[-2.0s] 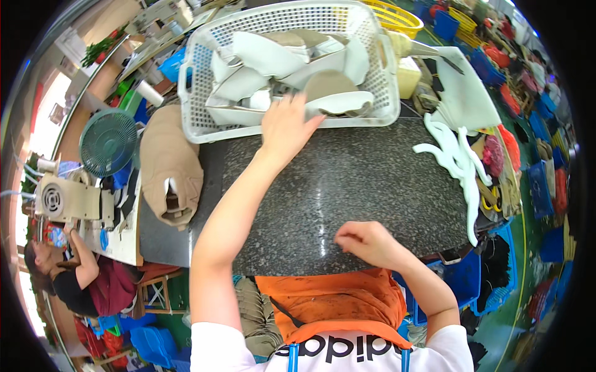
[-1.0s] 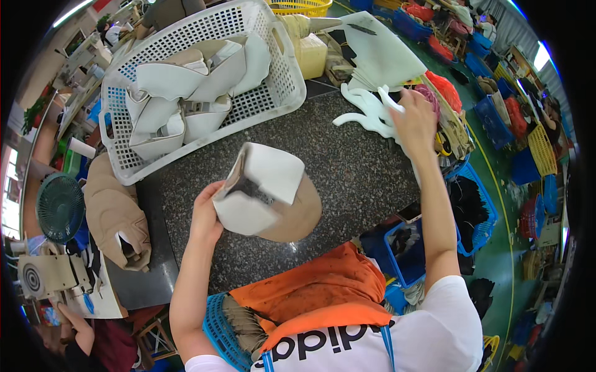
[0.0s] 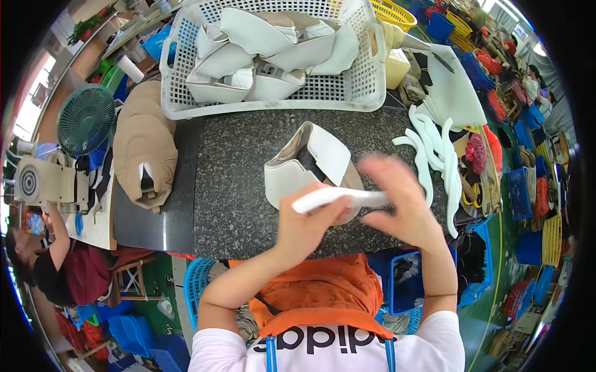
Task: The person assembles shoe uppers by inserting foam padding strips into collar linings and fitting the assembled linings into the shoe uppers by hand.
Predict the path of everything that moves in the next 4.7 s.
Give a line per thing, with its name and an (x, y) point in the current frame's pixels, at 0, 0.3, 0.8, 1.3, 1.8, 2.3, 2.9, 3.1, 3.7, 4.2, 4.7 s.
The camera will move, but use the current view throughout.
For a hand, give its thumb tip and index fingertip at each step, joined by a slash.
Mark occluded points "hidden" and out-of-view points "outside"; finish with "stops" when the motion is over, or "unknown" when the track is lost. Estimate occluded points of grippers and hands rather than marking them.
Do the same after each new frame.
tan shoe upper with white lining: (312, 169) (320, 183) (319, 206) (318, 212) (322, 214) (327, 209) (333, 209) (331, 188) (339, 199) (314, 221) (299, 210)
wavy white foam strip: (340, 197) (360, 120) (305, 182) (305, 187) (300, 190) (302, 194) (314, 208) (296, 198) (306, 193) (301, 179) (303, 183)
left hand: (345, 199)/(343, 198) (294, 168)/(299, 158) (302, 182)/(310, 166) (295, 180)/(308, 167) (302, 181)/(312, 169) (312, 174)/(304, 169) (307, 178)/(302, 175) (287, 161)/(301, 136) (302, 172)/(309, 153) (292, 178)/(282, 162) (289, 197)/(287, 192)
right hand: (372, 200)/(372, 163) (379, 124)/(357, 142) (324, 185)/(320, 178) (322, 182)/(318, 179) (313, 181)/(322, 177) (325, 170)/(336, 168) (324, 170)/(326, 165) (312, 179)/(315, 171) (325, 152)/(330, 149) (314, 176)/(303, 145) (316, 185)/(315, 172)

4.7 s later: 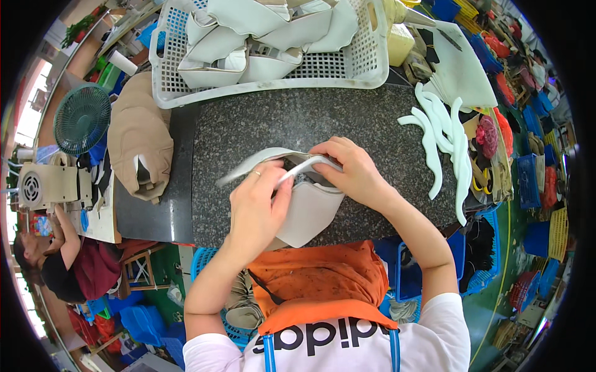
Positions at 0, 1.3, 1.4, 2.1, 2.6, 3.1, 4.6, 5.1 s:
tan shoe upper with white lining: (296, 197) (288, 200) (288, 199) (293, 177) (266, 169) (258, 149) (257, 182) (258, 180)
wavy white foam strip: (303, 166) (279, 160) (279, 159) hidden hidden hidden hidden hidden
left hand: (287, 183)/(286, 177) (271, 161)/(272, 148) (271, 160)/(272, 150) (319, 225)/(322, 221) (303, 191)/(306, 174) (279, 172)/(264, 141) (264, 224)/(263, 174) (209, 184)/(249, 157)
right hand: (317, 169)/(316, 155) (287, 166)/(296, 166) (287, 166)/(296, 165) (327, 168)/(329, 154) (307, 159)/(306, 149) (302, 108)/(310, 98) (280, 179)/(289, 155) (306, 212)/(297, 197)

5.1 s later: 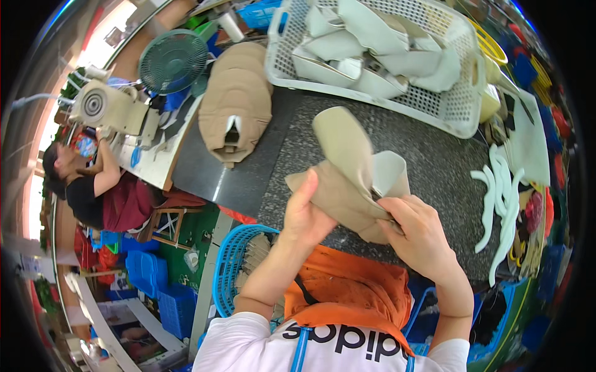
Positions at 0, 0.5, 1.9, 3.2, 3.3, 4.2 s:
tan shoe upper with white lining: (352, 181) (360, 181) (332, 184) (340, 187) (340, 179) (351, 185)
left hand: (306, 169)/(345, 158) (357, 211)/(359, 178) (315, 205)/(324, 168) (356, 218)/(349, 165) (357, 220)/(347, 162) (360, 230)/(363, 167)
right hand: (382, 224)/(381, 208) (397, 162)/(387, 154) (356, 201)/(380, 199) (368, 219)/(387, 217) (361, 224)/(377, 216) (370, 251)/(353, 221)

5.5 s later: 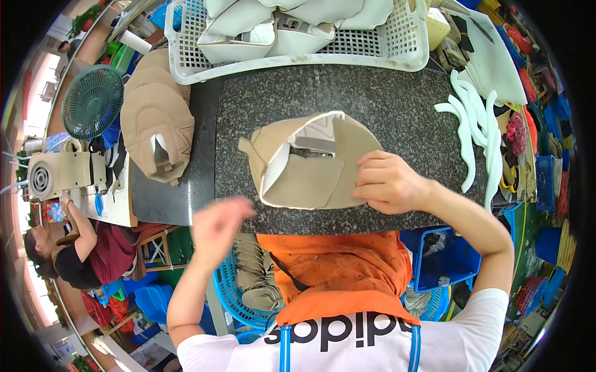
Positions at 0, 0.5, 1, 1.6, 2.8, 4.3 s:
tan shoe upper with white lining: (312, 163) (349, 154) (334, 174) (350, 157) (369, 174) (387, 162)
left hand: (244, 225)/(244, 198) (323, 206)/(320, 192) (310, 195)/(303, 157) (315, 159)/(312, 143) (356, 213)/(348, 207) (358, 217)/(346, 218)
right hand: (366, 198)/(353, 190) (358, 154)/(342, 125) (355, 176)/(325, 159) (357, 186)/(354, 148) (375, 198)/(370, 153) (377, 199)/(370, 149)

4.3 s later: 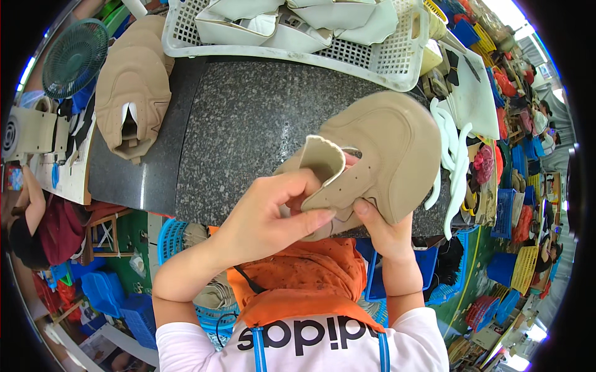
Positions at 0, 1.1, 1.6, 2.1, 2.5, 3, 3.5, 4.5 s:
tan shoe upper with white lining: (368, 167) (301, 158) (296, 156) (350, 163) (332, 122) (355, 162) (336, 162) (96, 135)
left hand: (332, 217)/(319, 218) (292, 194)/(311, 146) (336, 196)/(346, 168) (337, 184)/(340, 170) (312, 189)/(320, 180) (316, 173)/(336, 161) (293, 205)/(304, 202) (101, 146)/(104, 140)
right hand: (353, 201)/(352, 153) (321, 184)/(312, 173) (326, 231)/(345, 227) (373, 186)/(373, 163) (383, 176)/(380, 167) (346, 187)/(359, 186) (397, 147)/(381, 148) (302, 229)/(295, 213)

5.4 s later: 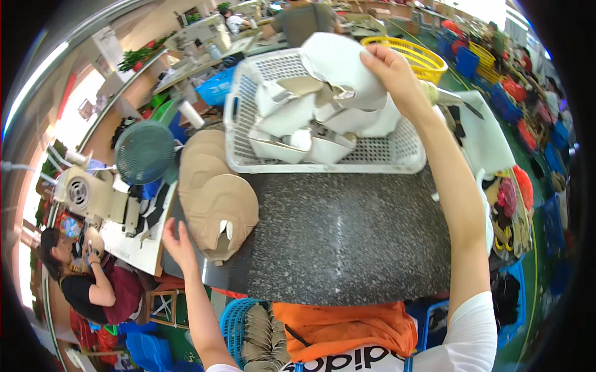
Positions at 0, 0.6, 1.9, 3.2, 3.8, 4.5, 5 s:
tan shoe upper with white lining: (223, 216) (223, 216) (199, 199) (208, 199) stops
tan shoe upper with white lining: (345, 70) (360, 235) (360, 235) (359, 253) (366, 252) (365, 254) (358, 240)
wavy white foam strip: (456, 216) (456, 216) (476, 226) (355, 229) (366, 218) (365, 216) (337, 214)
left hand: (180, 224)/(171, 218) (170, 201)/(159, 198) (198, 185)/(175, 165) (345, 224)/(361, 212) (344, 221)/(356, 207) (356, 222)/(365, 211) (323, 212)/(326, 185)
right hand: (360, 56)/(354, 55) (455, 187)/(457, 180) (484, 203)/(479, 196) (366, 227)/(371, 223) (385, 221)/(389, 221) (376, 218)/(379, 219) (344, 242)/(344, 226)

